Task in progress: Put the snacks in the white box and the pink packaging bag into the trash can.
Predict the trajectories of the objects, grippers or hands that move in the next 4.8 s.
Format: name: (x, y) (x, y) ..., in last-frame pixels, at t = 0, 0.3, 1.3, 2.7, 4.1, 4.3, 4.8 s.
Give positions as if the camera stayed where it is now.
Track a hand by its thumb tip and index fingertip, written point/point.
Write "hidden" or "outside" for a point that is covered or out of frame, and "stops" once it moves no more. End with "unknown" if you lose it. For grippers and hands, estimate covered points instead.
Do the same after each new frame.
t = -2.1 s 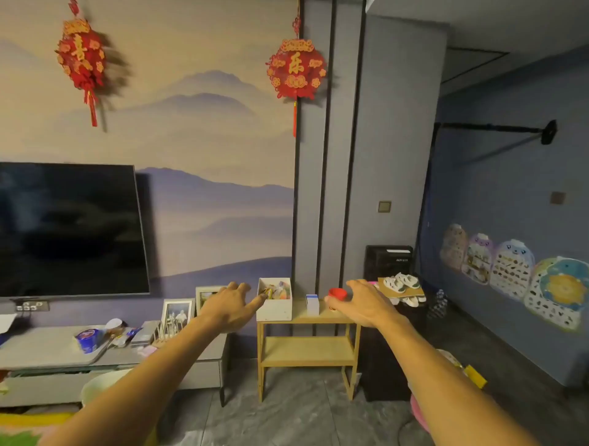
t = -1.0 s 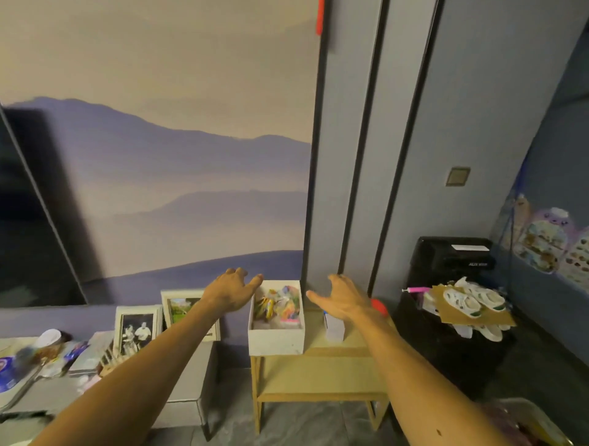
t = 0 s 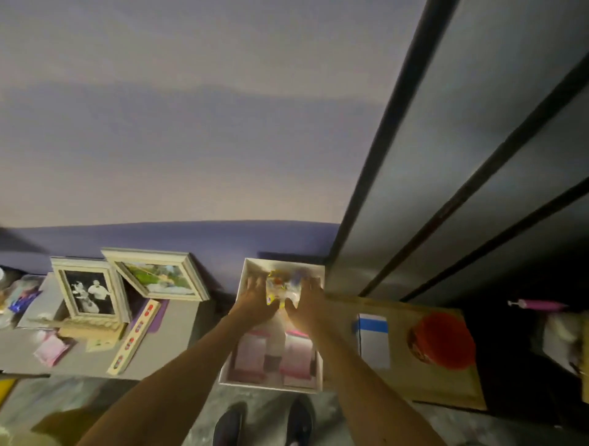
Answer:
bunch of yellow snack packets: (273, 288) (276, 281) (174, 272) outside outside outside hidden
clear-wrapped snacks: (293, 285) (290, 287) (233, 261) outside outside outside hidden
left hand: (286, 297)/(264, 273) (275, 306)/(270, 273) (203, 279)/(169, 254) outside outside outside outside
right hand: (287, 300)/(304, 276) (281, 307)/(308, 270) (238, 247)/(247, 235) outside outside outside outside

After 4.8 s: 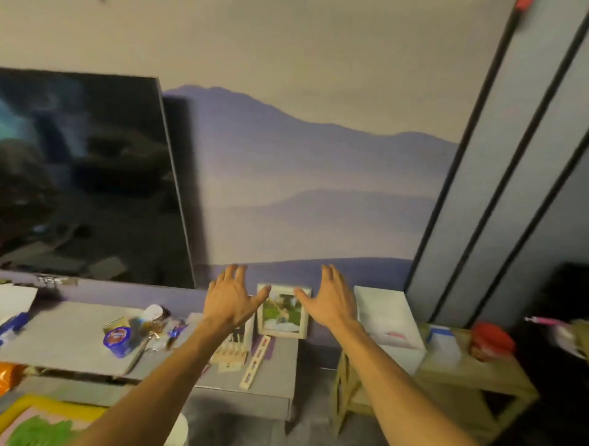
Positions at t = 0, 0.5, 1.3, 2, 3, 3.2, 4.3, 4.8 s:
pink packet: (389, 308) (389, 308) (389, 308) (383, 317) (360, 264) (323, 282) (108, 387) (123, 441)
pink packet: (396, 336) (396, 336) (396, 336) (383, 346) (364, 269) (327, 278) (143, 371) (151, 444)
left hand: (271, 282)/(246, 263) (398, 291)/(360, 276) (384, 328)/(370, 321) (384, 347)/(368, 333) (346, 287)/(326, 276) (307, 301)/(287, 292) (130, 400)/(109, 399) (135, 441)/(129, 444)
right hand: (295, 284)/(327, 260) (420, 301)/(446, 293) (390, 320)/(405, 322) (384, 357)/(386, 348) (352, 282)/(351, 268) (315, 295)/(313, 279) (146, 389)/(141, 376) outside/(150, 438)

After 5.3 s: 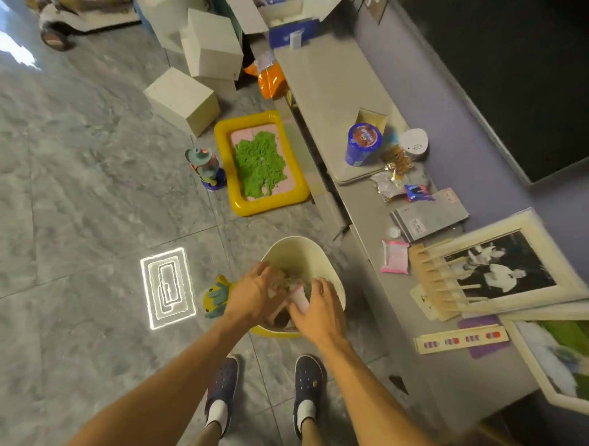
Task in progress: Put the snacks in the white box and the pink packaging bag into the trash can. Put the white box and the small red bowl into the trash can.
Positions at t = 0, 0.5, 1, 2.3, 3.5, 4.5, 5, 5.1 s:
pink packet: (279, 299) (270, 312) stops
pink packet: (299, 297) (299, 313) stops
left hand: (288, 288)/(277, 270) (288, 171)/(260, 97) unknown
right hand: (289, 297)/(313, 282) (419, 221)/(517, 195) unknown

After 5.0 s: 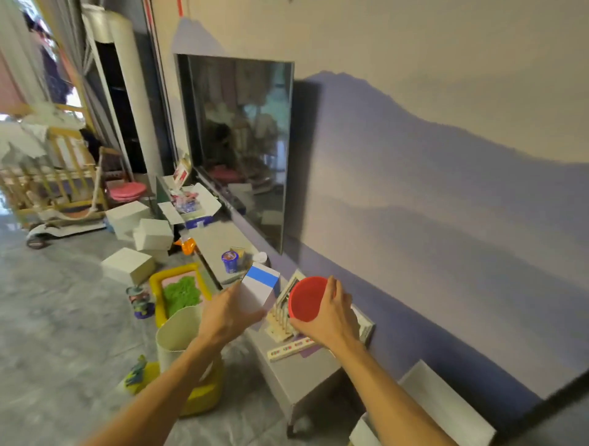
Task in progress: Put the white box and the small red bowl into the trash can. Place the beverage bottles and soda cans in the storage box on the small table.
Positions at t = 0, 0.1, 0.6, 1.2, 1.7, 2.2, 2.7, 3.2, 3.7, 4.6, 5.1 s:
small white box with blue stripe: (259, 287) (231, 279) (162, 259) (164, 265) (176, 323) (177, 326) (177, 326) (177, 326) hidden hidden hidden
small red bowl: (309, 299) (278, 291) (201, 265) (193, 265) (196, 318) (194, 327) (194, 327) (194, 327) hidden hidden hidden
left hand: (273, 310)/(247, 289) (250, 295)/(223, 285) (179, 265)/(157, 270) (177, 264)/(161, 271) (182, 326)/(166, 325) (182, 302)/(164, 303) (164, 224)/(152, 215) (173, 183)/(164, 169) (287, 240)/(295, 217) unknown
right hand: (285, 318)/(331, 273) (255, 310)/(299, 265) (186, 283)/(218, 249) (178, 275)/(207, 257) (183, 328)/(211, 307) (184, 312)/(211, 296) (181, 227)/(217, 216) (193, 190)/(237, 179) (304, 259)/(368, 271) unknown

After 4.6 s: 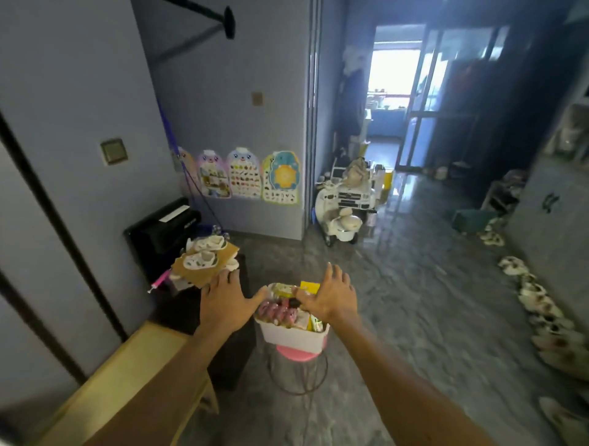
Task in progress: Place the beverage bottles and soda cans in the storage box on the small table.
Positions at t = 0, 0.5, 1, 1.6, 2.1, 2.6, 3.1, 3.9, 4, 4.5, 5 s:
yellow drink bottle with white cap: (283, 291) (283, 291) (283, 291) (281, 294) (284, 278) (245, 258) (135, 313) (41, 427) (44, 434) outside outside
dark cola bottle with yellow cap: (287, 303) (287, 303) (287, 303) (295, 306) (289, 286) (275, 250) (178, 272) (90, 370) (89, 376) (70, 399) (68, 399)
left hand: (268, 283)/(235, 264) (283, 258)/(262, 255) (280, 270)/(265, 274) (291, 297)/(298, 289) (287, 271)/(284, 267) (258, 244)/(241, 238) (156, 290)/(125, 290) (63, 383)/(30, 402) (59, 391)/(28, 407) (51, 404)/(32, 425) (54, 399)/(23, 419)
right hand: (294, 286)/(332, 262) (301, 259)/(328, 248) (291, 274)/(310, 265) (299, 302)/(305, 305) (291, 276)/(292, 280) (268, 231)/(271, 233) (171, 250)/(178, 249) (63, 348)/(79, 339) (60, 355)/(76, 347) (37, 377)/(56, 367) (34, 382)/(46, 368)

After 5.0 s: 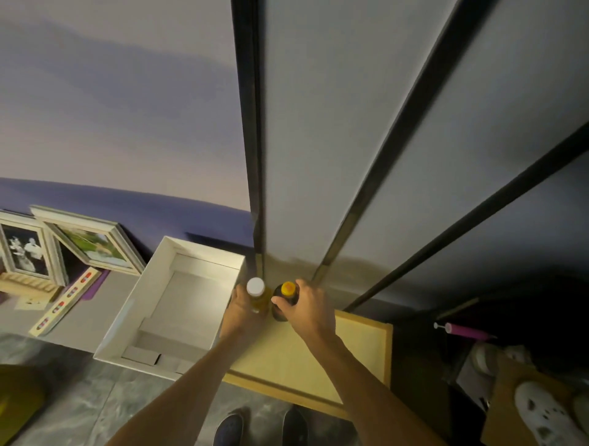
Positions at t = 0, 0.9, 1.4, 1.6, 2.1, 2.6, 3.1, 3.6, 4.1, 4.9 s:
yellow drink bottle with white cap: (256, 295) (259, 266) (259, 266) (259, 266) (259, 266) (259, 266) (259, 266) (259, 266) (259, 266) hidden
small white AD drink bottle: outside outside outside outside outside outside outside outside outside (262, 344)
small white AD drink bottle: outside outside outside outside outside outside outside outside outside (324, 359)
left hand: (272, 305)/(253, 289) outside/(405, 350) outside outside outside outside outside outside outside (268, 337)/(256, 319)
right hand: (274, 294)/(295, 285) outside unknown

